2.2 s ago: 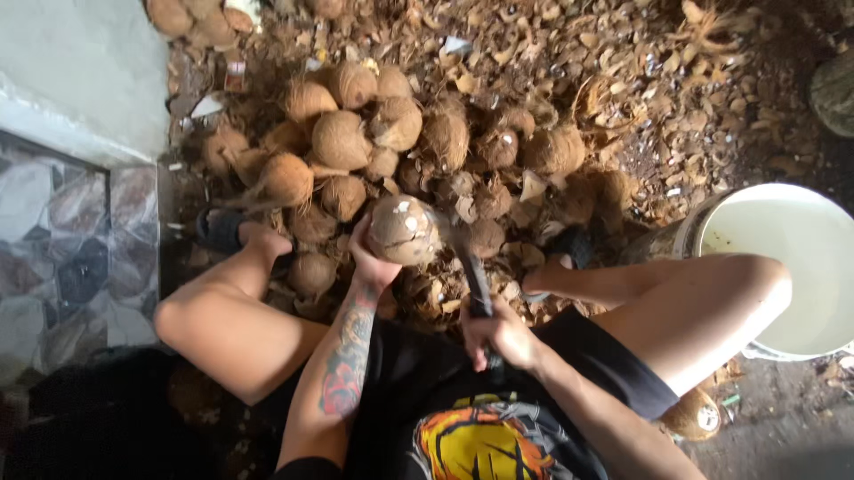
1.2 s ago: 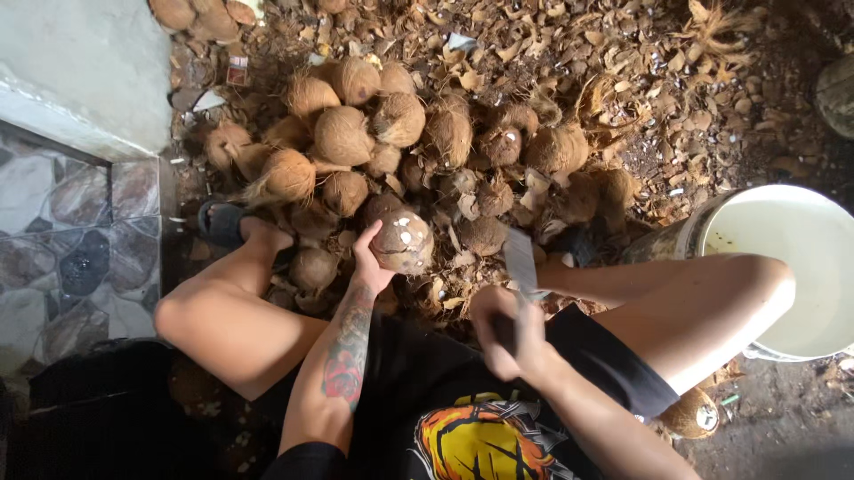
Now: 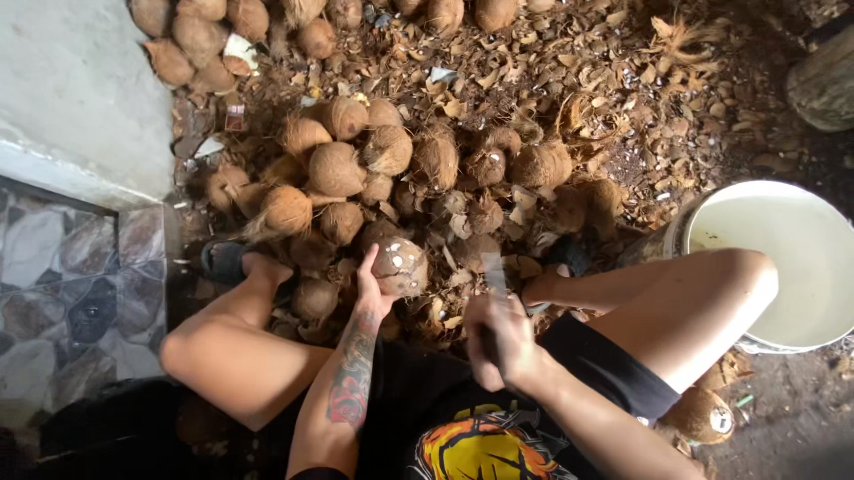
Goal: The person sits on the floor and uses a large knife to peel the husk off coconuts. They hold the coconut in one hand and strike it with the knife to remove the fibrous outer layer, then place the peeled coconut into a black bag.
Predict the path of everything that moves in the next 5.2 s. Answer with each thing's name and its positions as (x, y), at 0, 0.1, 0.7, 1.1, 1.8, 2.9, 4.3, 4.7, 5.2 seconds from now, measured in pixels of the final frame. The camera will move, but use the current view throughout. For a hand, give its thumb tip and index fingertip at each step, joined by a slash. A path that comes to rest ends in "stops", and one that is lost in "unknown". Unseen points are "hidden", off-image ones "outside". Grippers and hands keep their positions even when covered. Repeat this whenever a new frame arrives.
smooth brown coconut with white spots: (399, 267) (395, 261) (395, 253) (388, 248) (395, 265) (391, 246) (397, 258) (402, 269) (386, 259)
large curved knife: (495, 293) (439, 281) (458, 287) (530, 284) (486, 270) (452, 274) (453, 291) (496, 288) (454, 257)
left hand: (375, 248)/(389, 256) (372, 239)/(392, 242) (363, 235)/(381, 230) (340, 253)/(369, 226) (367, 241)/(387, 240) (357, 231)/(380, 226) (408, 249)/(390, 232) (380, 247)/(403, 255) (348, 239)/(372, 238)
right hand: (481, 364)/(468, 340) (458, 328)/(444, 316) (458, 341)/(456, 346) (483, 330)/(495, 322) (474, 324)/(473, 332) (457, 318)/(459, 323) (451, 321)/(460, 328) (478, 328)/(476, 324) (466, 317)/(459, 311)

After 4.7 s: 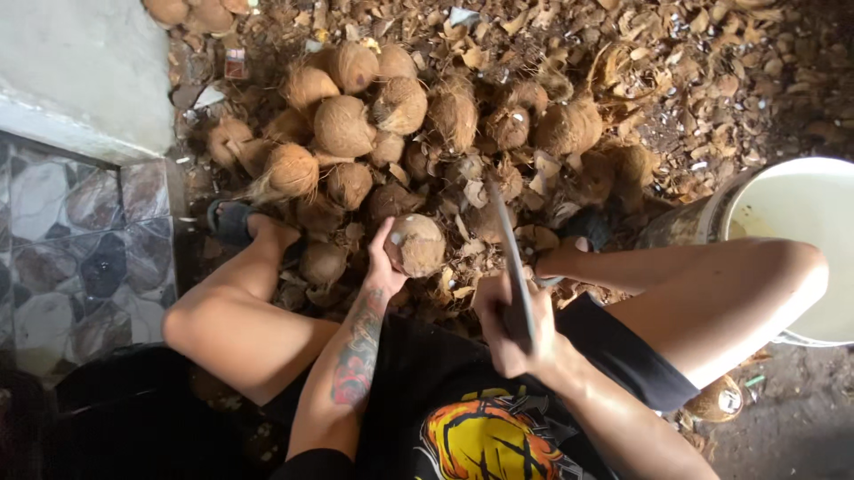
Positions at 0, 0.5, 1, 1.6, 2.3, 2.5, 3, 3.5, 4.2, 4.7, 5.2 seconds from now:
smooth brown coconut with white spots: (415, 245) (399, 236) (400, 235) (395, 229) (409, 231) (408, 233) (407, 231) (400, 221) (406, 240) (402, 234) (415, 229)
large curved knife: (514, 273) (471, 241) (474, 237) (470, 236) (452, 253) (468, 249) (453, 261) (462, 250) (472, 254) (454, 261) (485, 325)
left hand: (393, 222)/(416, 229) (358, 214)/(384, 212) (348, 204)/(376, 206) (354, 220)/(378, 208) (370, 211)/(400, 208) (375, 221)/(399, 215) (382, 218)/(395, 220) (372, 214)/(392, 212) (369, 206)/(386, 208) (370, 222)/(390, 220) (388, 213)/(408, 207)
right hand: (492, 314)/(491, 310) (480, 304)/(474, 298) (474, 282)/(478, 282) (477, 286)/(469, 282) (482, 302)/(475, 300) (456, 296)/(462, 290) (458, 307)/(470, 311) (452, 295)/(460, 295) (475, 293)/(473, 300) (463, 305)/(471, 311) (483, 331)/(488, 355)

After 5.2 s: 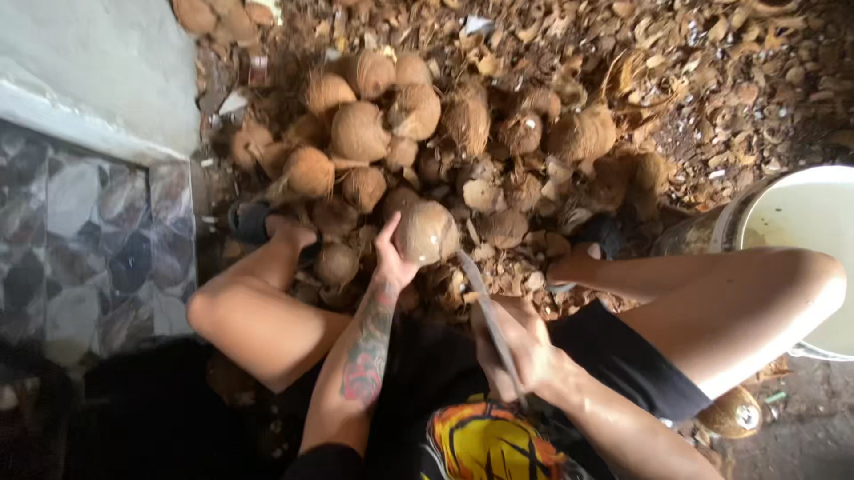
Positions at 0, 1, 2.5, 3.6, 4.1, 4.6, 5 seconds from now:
smooth brown coconut with white spots: (426, 233) (407, 233) (413, 228) (407, 232) (420, 247) (414, 241) (413, 236)
large curved knife: (491, 324) (477, 255) (460, 259) (473, 301) (483, 271) (497, 253) (482, 250)
left hand: (399, 218)/(419, 212) (364, 223)/(397, 212) (382, 222)/(396, 217) (377, 218)/(397, 219) (394, 226)/(415, 229) (388, 214)/(409, 214) (379, 222)/(396, 220)
right hand: (489, 330)/(493, 353) (483, 295)/(486, 292) (466, 311)/(472, 306) (474, 332)/(483, 323) (484, 309)/(492, 303) (499, 290)/(498, 292) (486, 302)/(496, 297)

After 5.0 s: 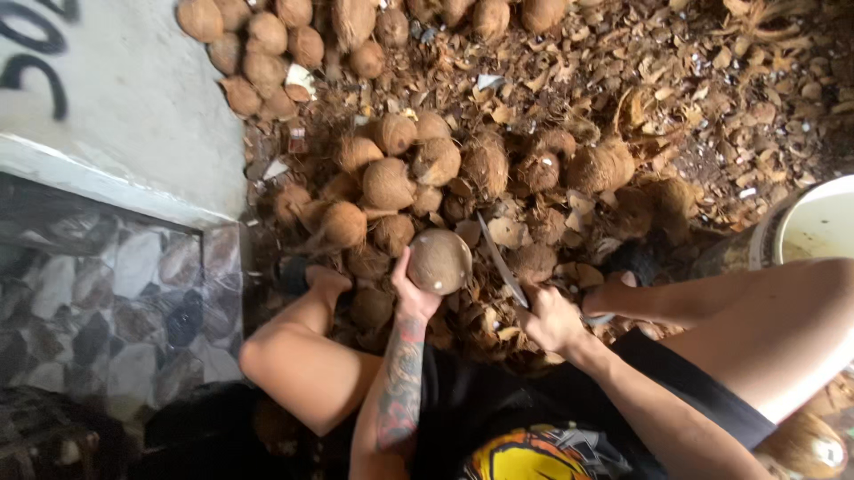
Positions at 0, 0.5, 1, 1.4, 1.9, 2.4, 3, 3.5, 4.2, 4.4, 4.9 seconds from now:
large curved knife: (507, 273) (507, 271) (479, 303) (515, 271) (502, 283) (495, 286) (490, 289) (513, 276) (483, 300) (486, 281) (480, 293)
left hand: (407, 248)/(423, 247) (427, 247)/(433, 246) (439, 243)/(435, 245) (385, 240)/(414, 229) (423, 240)/(429, 241) (430, 248)/(438, 247) (438, 238)/(443, 244) (408, 248)/(430, 241) (429, 238)/(437, 238) (429, 241)/(435, 244) (426, 245)/(439, 251)
right hand: (513, 325)/(523, 320) (512, 312)/(525, 314) (496, 347)/(502, 329) (520, 318)/(523, 304) (507, 331)/(514, 328) (509, 332)/(515, 307) (508, 330)/(518, 316) (511, 320)/(518, 318) (503, 347)/(501, 309) (505, 326)/(506, 311) (497, 338)/(502, 316)

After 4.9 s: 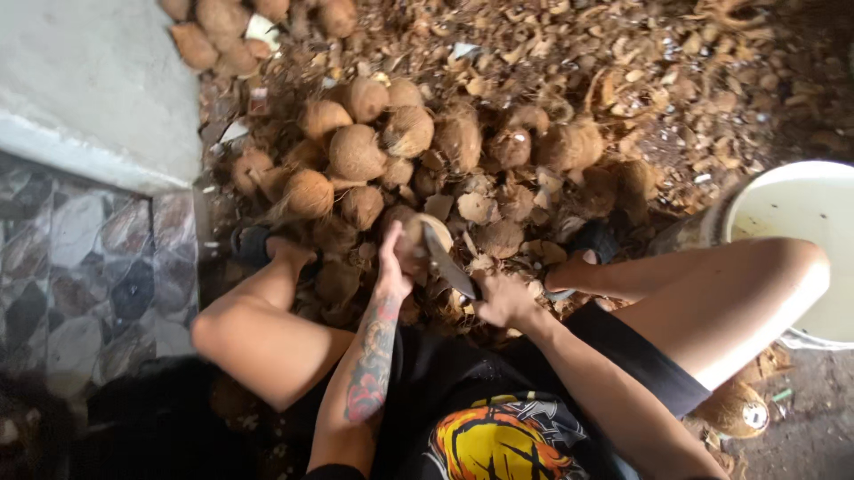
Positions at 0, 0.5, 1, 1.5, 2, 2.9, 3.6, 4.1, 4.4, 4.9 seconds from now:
smooth brown coconut with white spots: (423, 244) (418, 242) (416, 242) (411, 243) (411, 239) (422, 254) (410, 259) (416, 258) (417, 256) (393, 238)
large curved knife: (452, 271) (469, 255) (470, 255) (480, 259) (477, 254) (478, 249) (470, 162) (475, 164) (472, 165) (462, 188)
left hand: (397, 224)/(411, 230) (388, 227)/(412, 231) (391, 227)/(403, 230) (377, 230)/(413, 231) (377, 226)/(399, 225) (409, 240)/(410, 243) (384, 243)/(396, 251) (392, 240)/(405, 247) (394, 241)/(405, 246) (365, 220)/(386, 223)
right hand: (469, 315)/(475, 293) (477, 307)/(490, 312) (485, 310)/(482, 288) (489, 305)/(491, 296) (497, 302)/(480, 295) (489, 299)/(499, 269) (479, 207)/(493, 183) (471, 195)/(487, 180) (473, 194)/(480, 185) (393, 226)/(408, 218)

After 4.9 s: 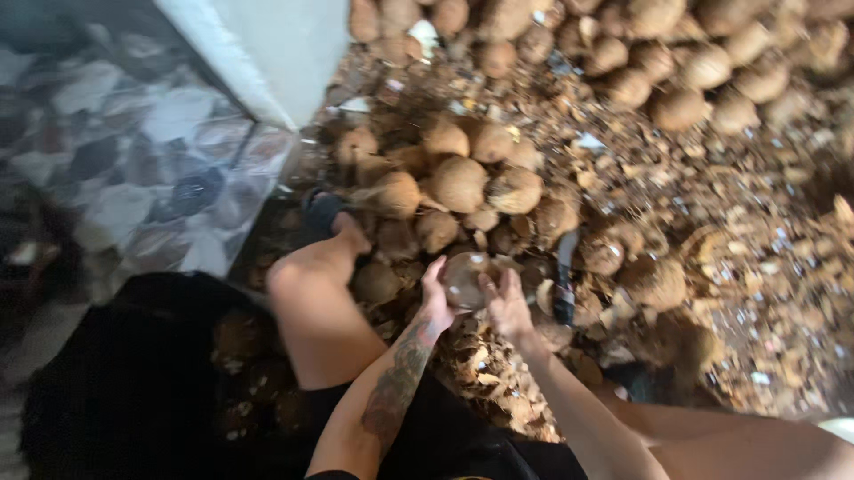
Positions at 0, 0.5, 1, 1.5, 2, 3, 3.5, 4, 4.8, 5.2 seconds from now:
smooth brown coconut with white spots: (466, 281) (360, 205) (189, 284) (237, 359) (275, 364) hidden hidden hidden hidden hidden
orange-brown coconut with fibrous tuft: (395, 195) (395, 195) (395, 195) (395, 195) (395, 195) (395, 195) (395, 195) (398, 194) (388, 204) (451, 209)
left hand: (450, 251)/(462, 261) (307, 188)/(335, 188) (110, 270)/(160, 257) (166, 372)/(220, 342) (211, 362)/(259, 344) (35, 311)/(102, 271) (329, 138)/(372, 154) (395, 176)/(358, 199) (394, 191)/(365, 201) (435, 200)/(438, 201)
right hand: (478, 274)/(489, 271) (347, 221)/(385, 180) (176, 308)/(203, 247) (215, 340)/(259, 312) (249, 339)/(288, 332) (226, 227)/(204, 201) (629, 222)/(632, 206) (722, 331)/(727, 316) (647, 318)/(648, 306) (567, 301)/(549, 291)

